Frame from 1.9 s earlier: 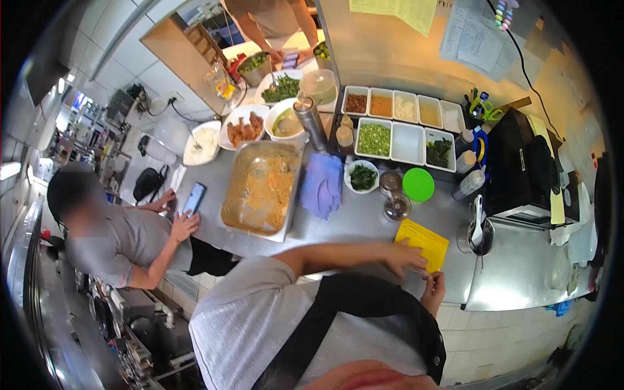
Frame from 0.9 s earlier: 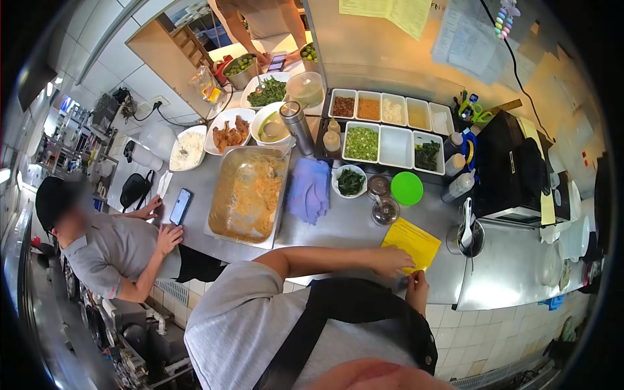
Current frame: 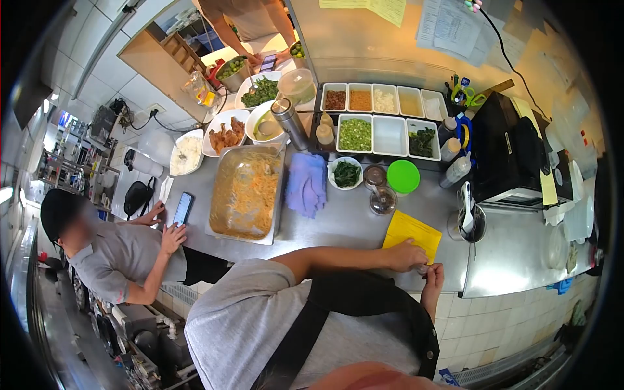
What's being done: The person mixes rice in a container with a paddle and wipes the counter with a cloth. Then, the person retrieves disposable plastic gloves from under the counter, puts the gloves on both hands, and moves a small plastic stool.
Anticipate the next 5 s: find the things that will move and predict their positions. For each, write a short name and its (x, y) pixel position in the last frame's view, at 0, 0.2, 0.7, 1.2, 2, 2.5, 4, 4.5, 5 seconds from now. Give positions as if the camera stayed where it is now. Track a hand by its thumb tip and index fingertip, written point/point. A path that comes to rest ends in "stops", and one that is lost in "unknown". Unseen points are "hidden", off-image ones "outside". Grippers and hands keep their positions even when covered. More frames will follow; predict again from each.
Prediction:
yellow glove packet: (412, 237) (414, 240) (421, 241) (419, 229) (424, 231) (423, 231) (422, 233) (427, 239) (427, 240)
clear plastic glove: (426, 269) (428, 269) (427, 270) (418, 272) (407, 254) (404, 230) hidden hidden hidden
clear plastic glove: hidden hidden hidden hidden hidden hidden (412, 255) (431, 261) (435, 261)
left hand: (413, 267)/(424, 264) (406, 269)/(423, 266) (411, 269)/(426, 268) (415, 267)/(424, 260) (421, 236)/(422, 236) (406, 237)/(410, 234) (399, 255)/(391, 249) (400, 259)/(420, 224) (398, 261)/(418, 226)
right hand: (430, 268)/(429, 271) (438, 266)/(437, 269) (432, 268)/(432, 272) (437, 264)/(436, 268) (418, 267)/(417, 268) (414, 266)/(417, 260) (414, 261)/(419, 256) (426, 265)/(434, 262) (429, 264)/(436, 259)

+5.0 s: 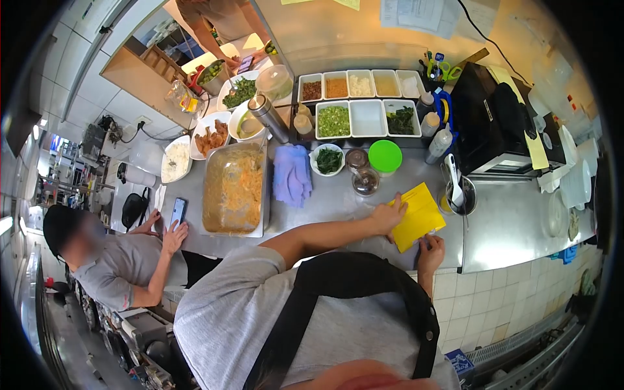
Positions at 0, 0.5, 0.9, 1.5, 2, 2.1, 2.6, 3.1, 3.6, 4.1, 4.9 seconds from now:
yellow glove packet: (416, 216) (415, 217) (413, 216) (410, 217) (408, 210) (406, 210) (402, 208) stops
clear plastic glove: hidden hidden hidden (283, 135) (395, 214) (393, 212) (387, 213) (407, 254) (405, 254) (401, 254) (388, 242)
clear plastic glove: (428, 238) (422, 240) hidden hidden hidden hidden (447, 245) (437, 240) (427, 220) (426, 229) (424, 225)
left hand: (389, 242)/(405, 204) (387, 244)/(403, 206) (390, 236)/(395, 207) (371, 142)/(368, 118) (409, 252)/(427, 238) (406, 250)/(425, 238) (408, 251)/(424, 232) (427, 254)/(432, 243) (432, 229)/(433, 222) (430, 230)/(430, 227) (419, 207)/(417, 203)
right hand: (421, 242)/(428, 235) (417, 240)/(426, 231) (419, 238)/(423, 232) (424, 236)/(425, 234) (419, 240)/(422, 241) (420, 243)/(422, 244) (471, 252)/(466, 251) (460, 238)/(455, 241) (441, 235)/(443, 228) (424, 249)/(437, 226) (435, 229)/(430, 232)

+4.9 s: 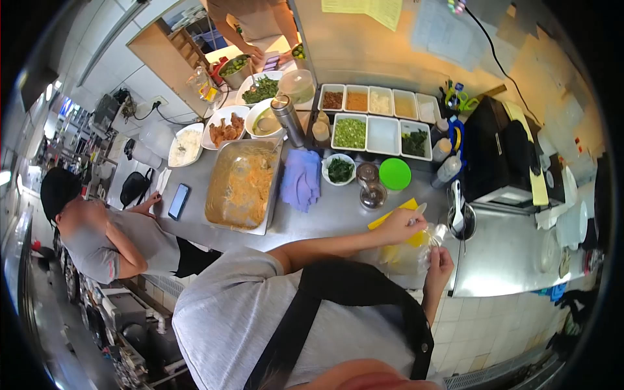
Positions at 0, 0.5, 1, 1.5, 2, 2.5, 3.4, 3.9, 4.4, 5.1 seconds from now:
clear plastic glove: (390, 255) (396, 184) (397, 290) (423, 322) (434, 345) (404, 380) (396, 377) (393, 365) (377, 362) (379, 358)
clear plastic glove: (425, 244) (431, 249) (463, 286) (465, 337) (459, 355) (433, 383) (411, 371) (409, 365) (396, 366) (400, 365)
left hand: (423, 226)/(422, 222) (409, 195)/(409, 186) (435, 270)/(437, 263) (461, 311)/(460, 307) (454, 342)/(452, 341) (427, 382)/(429, 377) (409, 376)/(416, 371) (412, 367)/(416, 363) (407, 362)/(409, 358) (413, 358)/(412, 352)
right hand: (435, 249)/(430, 252) (461, 236)/(455, 237) (497, 308)/(495, 302) (482, 363)/(481, 361) (472, 374)/(472, 370) (428, 386)/(456, 371) (414, 368)/(416, 363) (413, 365)/(416, 361) (405, 364)/(406, 366) (417, 366)/(414, 364)

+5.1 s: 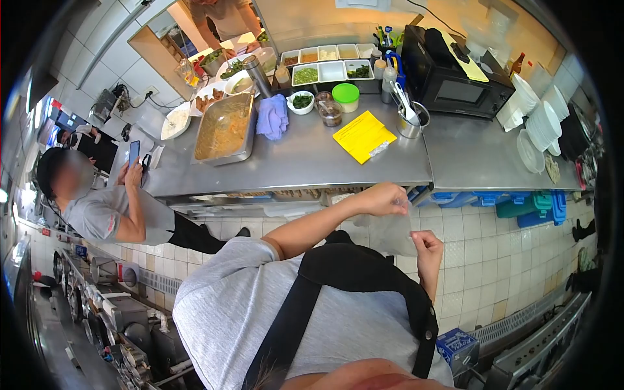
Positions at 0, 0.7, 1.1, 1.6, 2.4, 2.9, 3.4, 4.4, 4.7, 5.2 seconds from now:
clear plastic glove: (367, 224) (381, 218) (374, 226) (316, 121) (291, 107) hidden hidden (380, 236) hidden hidden
clear plastic glove: (395, 234) (415, 228) (408, 237) (400, 235) (404, 239) (409, 234) (403, 232) (406, 228) (404, 204) (412, 178)
left hand: (404, 215)/(400, 210) (413, 208)/(411, 207) (410, 222)/(409, 217) (332, 119)/(321, 102) (311, 91)/(302, 90) (410, 233)/(400, 236) (413, 231)/(410, 232) (398, 211)/(394, 209) (409, 214)/(412, 209) (407, 210)/(408, 202)
right hand: (416, 234)/(412, 234) (425, 233)/(424, 231) (421, 235)/(422, 240) (423, 235)/(420, 236) (423, 235)/(420, 238) (419, 228)/(417, 233) (413, 231)/(414, 236) (425, 233)/(430, 234) (409, 227)/(406, 215) (439, 174)/(420, 163)

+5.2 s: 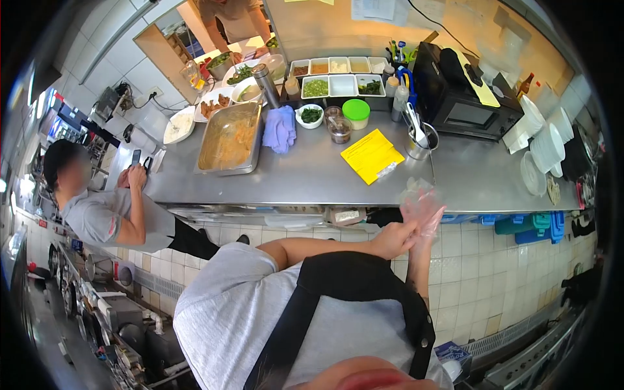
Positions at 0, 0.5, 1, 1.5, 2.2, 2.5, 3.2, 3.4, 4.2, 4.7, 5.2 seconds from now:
clear plastic glove: hidden hidden (366, 124) (375, 144) (407, 183) (412, 183) (374, 166) (368, 169) (358, 162) (371, 164) (359, 170)
clear plastic glove: (420, 207) (403, 171) hidden hidden hidden hidden hidden hidden hidden hidden hidden
left hand: (414, 239)/(416, 232) (393, 214)/(399, 208) (346, 83)/(365, 85) (354, 100)/(371, 100) (280, 121)/(276, 123) (271, 104)/(267, 106) (364, 165)/(368, 168) (357, 163)/(360, 167) (337, 153)/(341, 156) (362, 171)/(363, 179) (346, 151)/(346, 158)
right hand: (447, 204)/(429, 190) (434, 155)/(419, 140) (403, 153)/(421, 137) (398, 165)/(387, 158) (433, 184)/(432, 183) (431, 185)/(429, 183) (348, 179)/(355, 170) (365, 183)/(371, 170) (384, 170)/(391, 161) (371, 169)/(390, 142) (378, 167)/(382, 173)

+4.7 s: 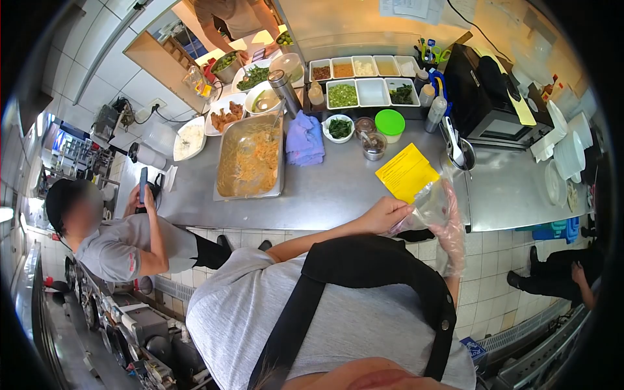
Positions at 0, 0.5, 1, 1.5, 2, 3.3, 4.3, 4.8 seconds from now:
clear plastic glove: (421, 209) (406, 210) (409, 216) (415, 200) (414, 187) (407, 208) stops
left hand: (409, 212)/(409, 220) (392, 188)/(391, 195) (392, 194)/(390, 198) (400, 201)/(397, 200) (412, 199)/(407, 198) (313, 101)/(295, 90) (394, 169)/(392, 164) (346, 142)/(329, 135)
right hand: (425, 221)/(444, 186) (426, 207)/(428, 212) (428, 213)/(432, 216) (427, 210)/(435, 205) (431, 210)/(435, 217) (431, 214)/(434, 215) (437, 208)/(439, 210) (440, 205)/(443, 206)

